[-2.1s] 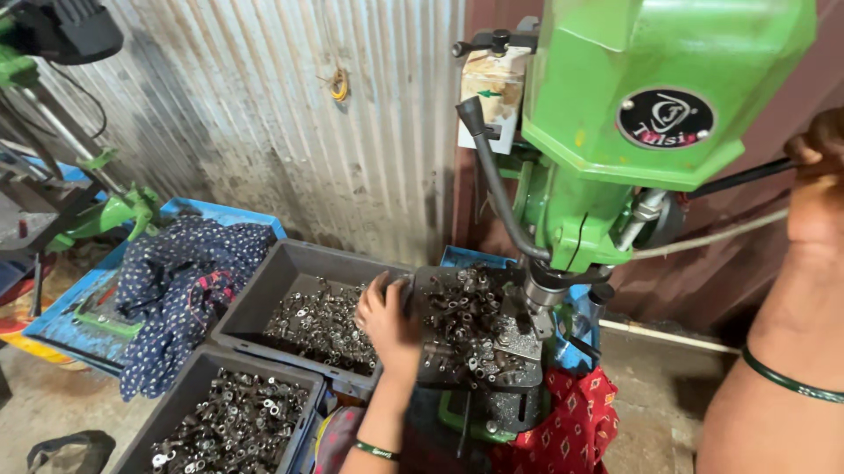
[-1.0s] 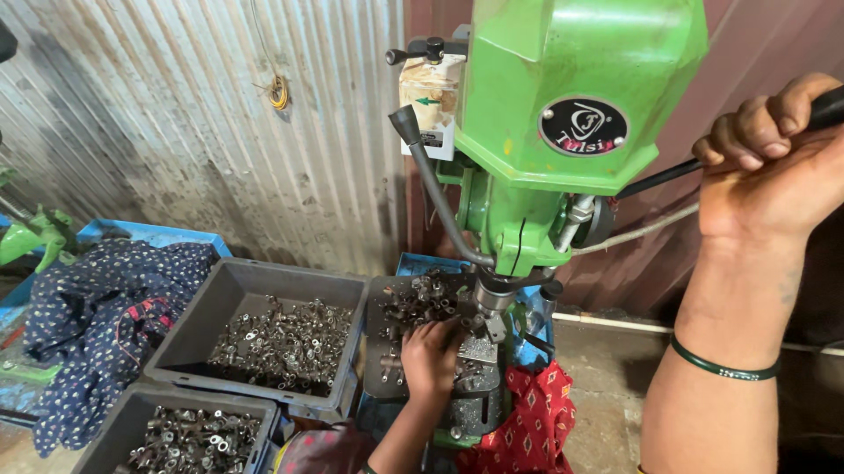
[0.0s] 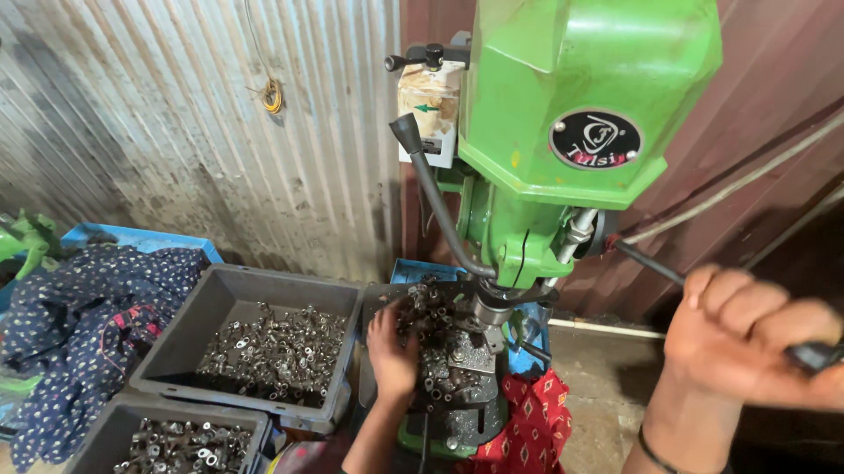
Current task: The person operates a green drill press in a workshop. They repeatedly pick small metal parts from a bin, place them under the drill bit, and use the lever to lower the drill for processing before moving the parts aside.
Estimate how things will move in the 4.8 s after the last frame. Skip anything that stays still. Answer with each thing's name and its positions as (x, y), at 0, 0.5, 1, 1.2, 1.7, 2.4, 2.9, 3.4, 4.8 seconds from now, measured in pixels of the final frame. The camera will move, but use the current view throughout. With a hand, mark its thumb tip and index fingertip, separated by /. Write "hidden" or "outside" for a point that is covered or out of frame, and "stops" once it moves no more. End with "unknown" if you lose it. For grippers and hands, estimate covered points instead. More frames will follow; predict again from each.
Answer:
black drill press feed lever: (692, 284) (713, 164) (705, 167) (716, 178) (687, 298) (708, 177) (710, 179) (714, 180) (718, 189)
small metal part: hidden (450, 325) (471, 335) (474, 329) (472, 326) hidden hidden hidden hidden
small metal part: hidden hidden hidden hidden hidden hidden (434, 339) (456, 329) (471, 330)
left hand: (420, 320)/(404, 292) (450, 320)/(447, 321) (473, 342)/(468, 327) (465, 336)/(467, 324) (461, 334)/(463, 320) (416, 337)/(410, 310) (442, 338)/(434, 334) (461, 318)/(457, 311) (464, 337)/(453, 327)
right hand: outside/(769, 332) outside/(785, 160) outside/(782, 159) outside/(796, 185) (816, 379)/(754, 376) (822, 130)/(795, 170) outside/(796, 172) outside/(794, 178) outside/(797, 209)

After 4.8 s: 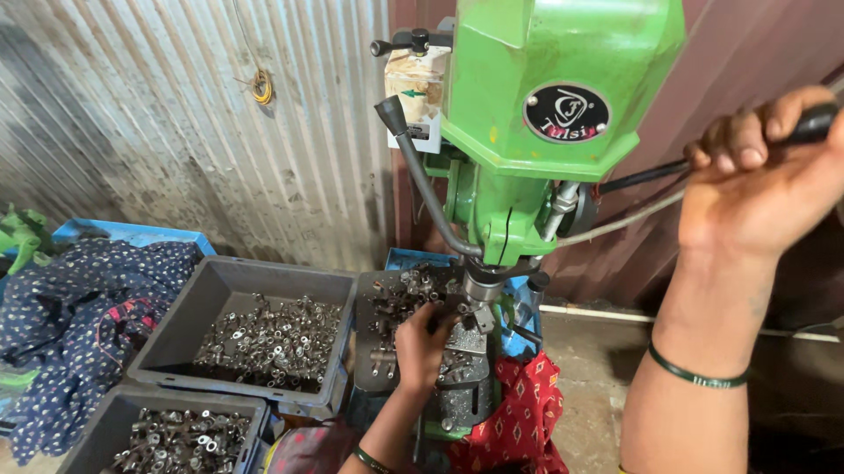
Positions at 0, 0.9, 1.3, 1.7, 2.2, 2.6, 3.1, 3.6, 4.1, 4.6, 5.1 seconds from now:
black drill press feed lever: (692, 163) (678, 212) (684, 150) (683, 150) (655, 267) (684, 183) (703, 154) (708, 157) (699, 172) (661, 278) (693, 162)
small metal part: hidden hidden (450, 309) (467, 314) (462, 306) (461, 311) hidden hidden hidden hidden hidden
small metal part: hidden hidden hidden hidden hidden hidden hidden (444, 320) (466, 309) (463, 310) (461, 304)
left hand: (456, 317)/(444, 308) (440, 301)/(432, 290) (451, 307)/(448, 318) (465, 318)/(458, 305) (457, 314)/(453, 298) (452, 313)/(446, 301) (432, 326)/(427, 302) (451, 328)/(443, 308) (466, 317)/(458, 298) (462, 315)/(454, 303) (451, 299)/(445, 307)
right hand: outside/(765, 180) outside/(767, 231) (842, 88)/(757, 142) outside/(756, 140) (768, 340)/(704, 332) (835, 181)/(746, 208) (843, 130)/(759, 165) (839, 142)/(757, 174) (836, 174)/(752, 200) (774, 349)/(705, 348) outside/(757, 177)

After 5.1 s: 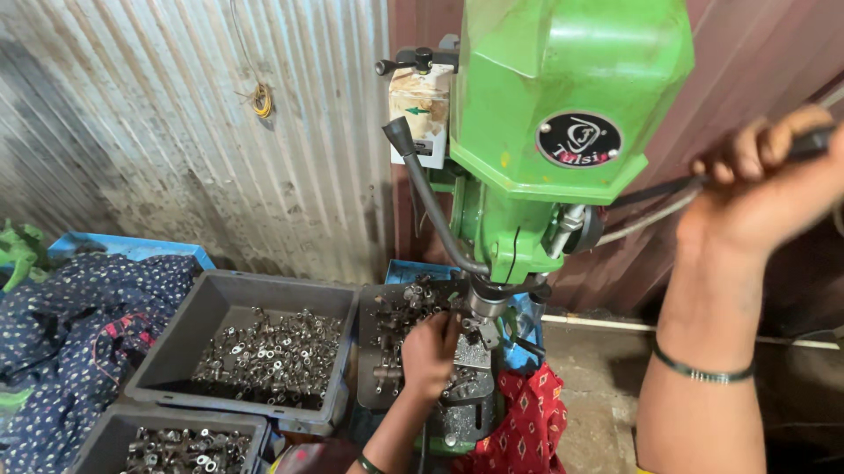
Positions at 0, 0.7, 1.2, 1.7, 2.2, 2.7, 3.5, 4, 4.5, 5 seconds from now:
black drill press feed lever: (699, 180) (696, 190) (701, 206) (682, 257) (671, 283) (702, 200) (688, 160) (687, 164) stops
left hand: (456, 316)/(449, 324) (460, 330)/(456, 320) (462, 328)/(452, 314) (462, 321)/(455, 310) (431, 321)/(422, 311) (463, 332)/(461, 314) (439, 330)/(444, 314) (419, 267)/(415, 265) (426, 273)/(417, 255) (468, 328)/(459, 314)
right hand: outside/(764, 195) (842, 159)/(759, 197) outside/(761, 227) (831, 305)/(740, 309) (816, 362)/(723, 342) (840, 191)/(777, 212) outside/(768, 148) (843, 106)/(760, 146) outside/(759, 148) outside/(764, 153)

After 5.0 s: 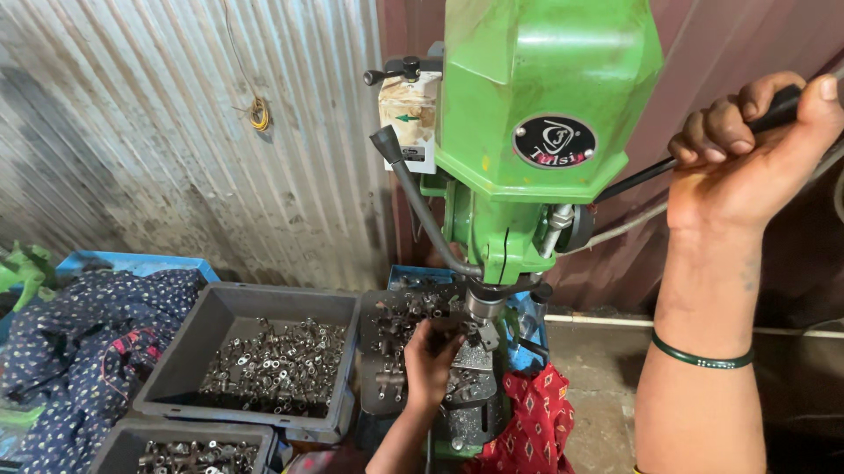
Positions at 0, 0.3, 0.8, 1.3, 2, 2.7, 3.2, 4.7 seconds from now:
black drill press feed lever: (679, 161) (676, 161) (663, 281) (666, 275) (675, 158) (662, 283) (669, 264) (675, 151)
left hand: (468, 330)/(459, 317) (464, 333)/(456, 324) (458, 331)/(455, 321) (458, 331)/(454, 324) (458, 342)/(453, 329) (451, 334)/(439, 309) (456, 332)/(450, 318) (429, 300)/(443, 282)
right hand: (829, 100)/(749, 144) outside/(750, 145) (792, 343)/(724, 345) (819, 335)/(732, 326) (830, 92)/(748, 138) (799, 355)/(722, 342) (832, 311)/(744, 302) (814, 83)/(745, 118)

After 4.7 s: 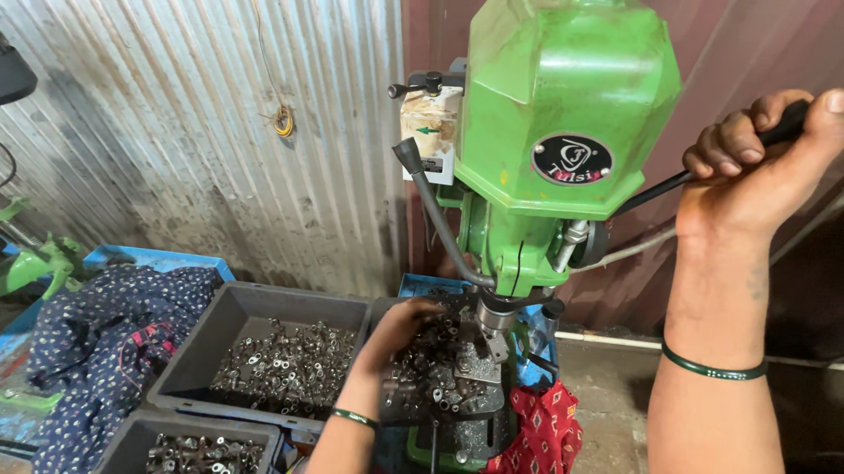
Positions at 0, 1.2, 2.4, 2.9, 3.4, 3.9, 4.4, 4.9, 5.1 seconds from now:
black drill press feed lever: (694, 174) (692, 180) (681, 307) (707, 207) (704, 207) (699, 260) (683, 305) (706, 196) (704, 198)
left hand: (440, 311)/(455, 294) (480, 345)/(475, 323) (475, 345)/(468, 331) (459, 342)/(455, 338) (465, 349)/(460, 338) (470, 342)/(463, 330) (471, 342)/(463, 330) (436, 339)/(432, 330) (419, 334)/(412, 312)
right hand: (839, 112)/(766, 144) outside/(769, 152) (819, 382)/(743, 363) outside/(783, 213) outside/(778, 216) outside/(781, 314) (816, 386)/(739, 373) outside/(784, 207) outside/(773, 204)

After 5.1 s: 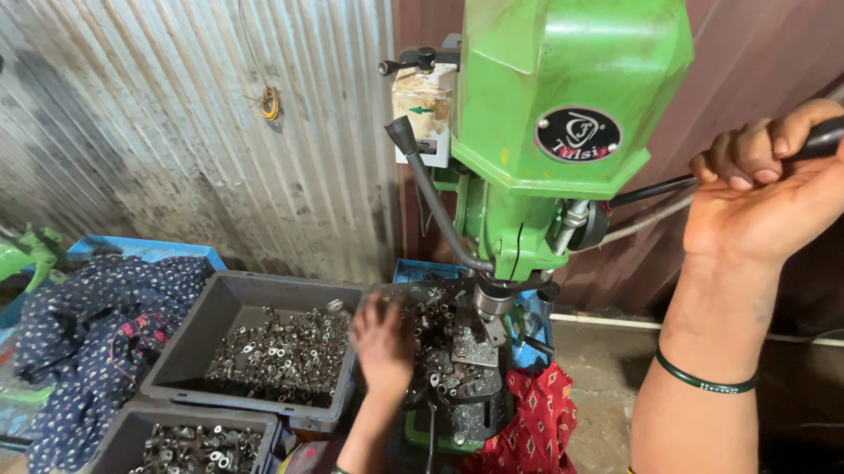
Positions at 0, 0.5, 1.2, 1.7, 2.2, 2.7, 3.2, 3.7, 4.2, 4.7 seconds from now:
black drill press feed lever: (705, 176) (708, 180) (708, 182) (679, 284) (705, 203) (701, 165) (701, 168) (682, 285) (690, 201) (700, 164)
small metal part: hidden (445, 314) (474, 323) (473, 320) hidden hidden hidden hidden hidden hidden
left hand: (416, 318)/(409, 296) (449, 331)/(446, 312) (474, 329)/(468, 315) (470, 324)/(457, 305) (444, 305)/(436, 297) (460, 325)/(455, 314) (472, 330)/(468, 316) (465, 326)/(463, 314) (466, 329)/(464, 317) (426, 325)/(421, 305)
right hand: outside/(776, 181) outside/(787, 181) outside/(796, 178) (816, 360)/(735, 347) outside/(784, 216) outside/(774, 164) outside/(777, 178) (807, 356)/(741, 356) outside/(797, 213) outside/(782, 155)

